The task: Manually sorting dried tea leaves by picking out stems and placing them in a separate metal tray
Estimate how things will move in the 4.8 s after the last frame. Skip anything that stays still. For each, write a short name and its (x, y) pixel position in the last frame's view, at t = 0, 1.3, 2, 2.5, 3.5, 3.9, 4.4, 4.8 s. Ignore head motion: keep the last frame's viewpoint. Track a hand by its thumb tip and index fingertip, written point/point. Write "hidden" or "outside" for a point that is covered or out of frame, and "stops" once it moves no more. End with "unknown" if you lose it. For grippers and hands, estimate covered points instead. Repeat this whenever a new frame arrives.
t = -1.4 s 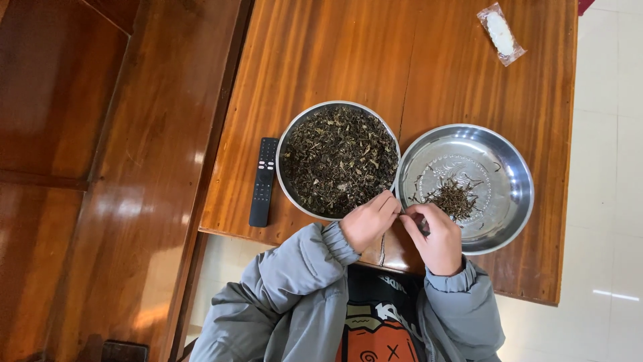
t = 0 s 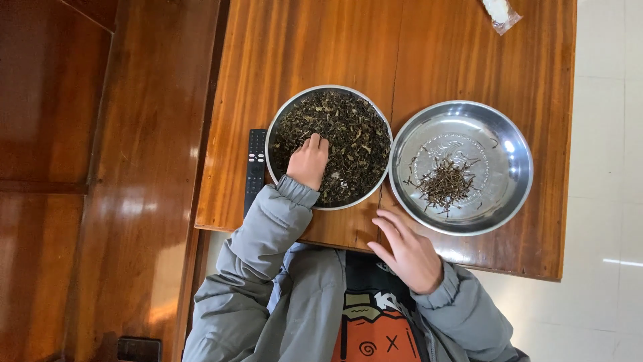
left hand: (323, 154)/(322, 148) (321, 154)/(329, 147) (319, 156)/(328, 149) (321, 155)/(325, 151) (308, 164)/(320, 153) (322, 158)/(318, 163) (334, 166)/(333, 170) (340, 171)/(337, 173)
right hand: (373, 241)/(377, 221) (392, 241)/(390, 231) (411, 265)/(411, 258) (408, 266)/(412, 263) (398, 254)/(400, 252) (376, 232)/(379, 230) (359, 205)/(365, 201) (355, 187)/(353, 173)

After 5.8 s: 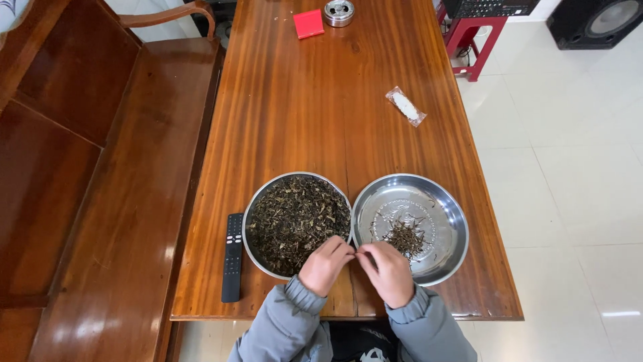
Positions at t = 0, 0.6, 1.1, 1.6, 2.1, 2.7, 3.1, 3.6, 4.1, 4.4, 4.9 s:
thin brown tea stem: (356, 252) (406, 249) hidden hidden hidden hidden hidden hidden hidden hidden hidden
thin brown tea stem: hidden hidden hidden hidden hidden hidden hidden (301, 235) (307, 238) (312, 236) (354, 234)
left hand: (353, 255)/(351, 252) (396, 251)/(393, 239) (306, 259)/(290, 235) (305, 242)/(305, 233) (299, 243)/(302, 231) (302, 244)/(301, 230) (294, 240)/(299, 228) (295, 238)/(301, 232) (302, 242)/(306, 236) (306, 241)/(309, 235) (346, 238)/(352, 234)
right hand: (360, 255)/(363, 249) (409, 251)/(410, 250) (381, 252)/(385, 249) (374, 252)/(378, 251) (333, 247)/(333, 242) (312, 241)/(307, 232) (306, 239)/(306, 234) (303, 237)/(305, 237) (309, 238)/(309, 239) (315, 240)/(316, 239) (357, 237)/(360, 237)

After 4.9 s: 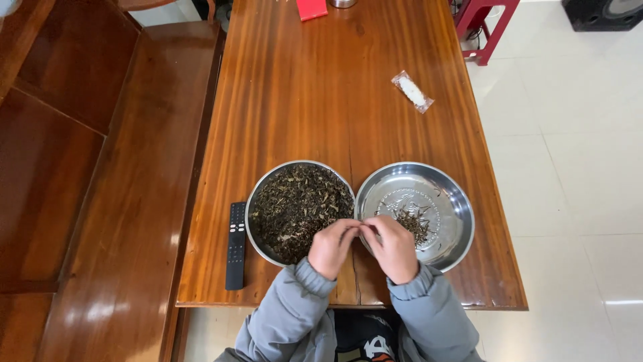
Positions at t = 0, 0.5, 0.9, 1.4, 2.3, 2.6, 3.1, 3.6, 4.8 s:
thin brown tea stem: (361, 223) (404, 229) (409, 227) hidden hidden hidden hidden hidden hidden
left hand: (353, 227)/(359, 223) (399, 231)/(396, 230) (400, 233)/(397, 233) (357, 222)/(346, 226) (286, 205)/(278, 200) (290, 207)/(278, 202) (352, 235)/(346, 239) (356, 231)/(347, 238) (280, 200)/(276, 200)
right hand: (364, 227)/(367, 226) (410, 229)/(410, 227) (412, 230)/(416, 229) (413, 228)/(417, 228) (403, 229)/(408, 230) (401, 228)/(405, 228) (365, 241)/(369, 235) (373, 237)/(374, 238) (399, 230)/(404, 232)

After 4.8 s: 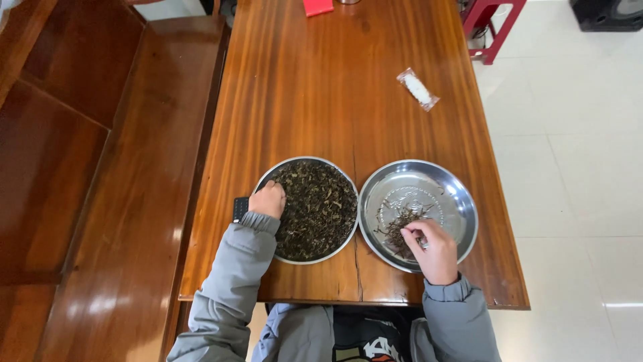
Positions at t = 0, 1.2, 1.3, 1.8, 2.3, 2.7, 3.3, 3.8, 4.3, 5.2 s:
thin brown tea stem: hidden hidden (325, 213) (372, 231) (386, 232) (394, 234) hidden hidden hidden hidden
left hand: (283, 198)/(280, 197) (313, 210)/(316, 210) (321, 212)/(322, 211) (367, 232)/(366, 230) (382, 235)/(382, 231) (365, 231)/(361, 232) (316, 240)/(313, 241) (328, 203)/(322, 204) (323, 202)/(318, 206) (313, 213)/(315, 206)
right hand: (403, 229)/(408, 232) (396, 233)/(396, 233) (392, 234)/(392, 234) (377, 238)/(381, 234) (388, 234)/(392, 233) (394, 233)/(394, 233) (425, 242)/(425, 240) (422, 249)/(423, 251) (429, 256)/(428, 256) (380, 243)/(380, 244)

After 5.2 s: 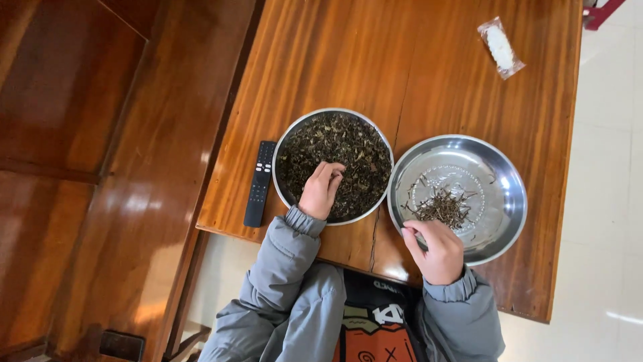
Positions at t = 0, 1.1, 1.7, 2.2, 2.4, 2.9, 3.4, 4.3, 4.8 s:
left hand: (338, 175)/(342, 168) (345, 177)/(345, 178) (342, 184)/(341, 178) (342, 178)/(338, 178) (342, 181)/(339, 178) (356, 196)/(353, 192) (388, 221)/(386, 210) (365, 189)/(358, 186) (381, 199)/(374, 199)
right hand: (404, 226)/(405, 227) (394, 219)/(395, 218) (390, 222)/(391, 220) (391, 222)/(391, 220) (387, 219)/(389, 215) (376, 217)/(378, 213) (391, 218)/(392, 218) (434, 217)/(434, 218) (412, 216)/(413, 215)

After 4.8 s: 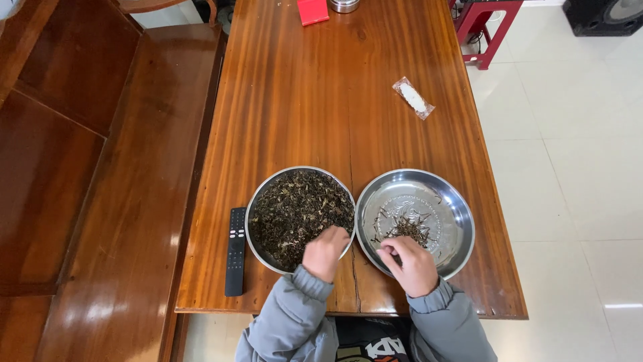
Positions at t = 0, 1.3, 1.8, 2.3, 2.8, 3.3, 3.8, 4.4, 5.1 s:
thin brown tea stem: hidden hidden hidden hidden (370, 245) (396, 243) hidden hidden hidden
left hand: (353, 239)/(346, 241) (325, 221)/(317, 217) (322, 217)/(315, 216) (316, 217)/(314, 220) (371, 251)/(364, 251) (327, 223)/(326, 220) (324, 217)/(321, 217) (323, 212)/(321, 213) (377, 243)/(375, 242)
right hand: (382, 247)/(383, 247) (402, 240)/(406, 239) (399, 242)/(401, 240) (398, 243)/(401, 241) (376, 252)/(373, 243) (398, 243)/(397, 242) (392, 245)/(394, 242) (388, 246)/(388, 244) (385, 248)/(384, 244)

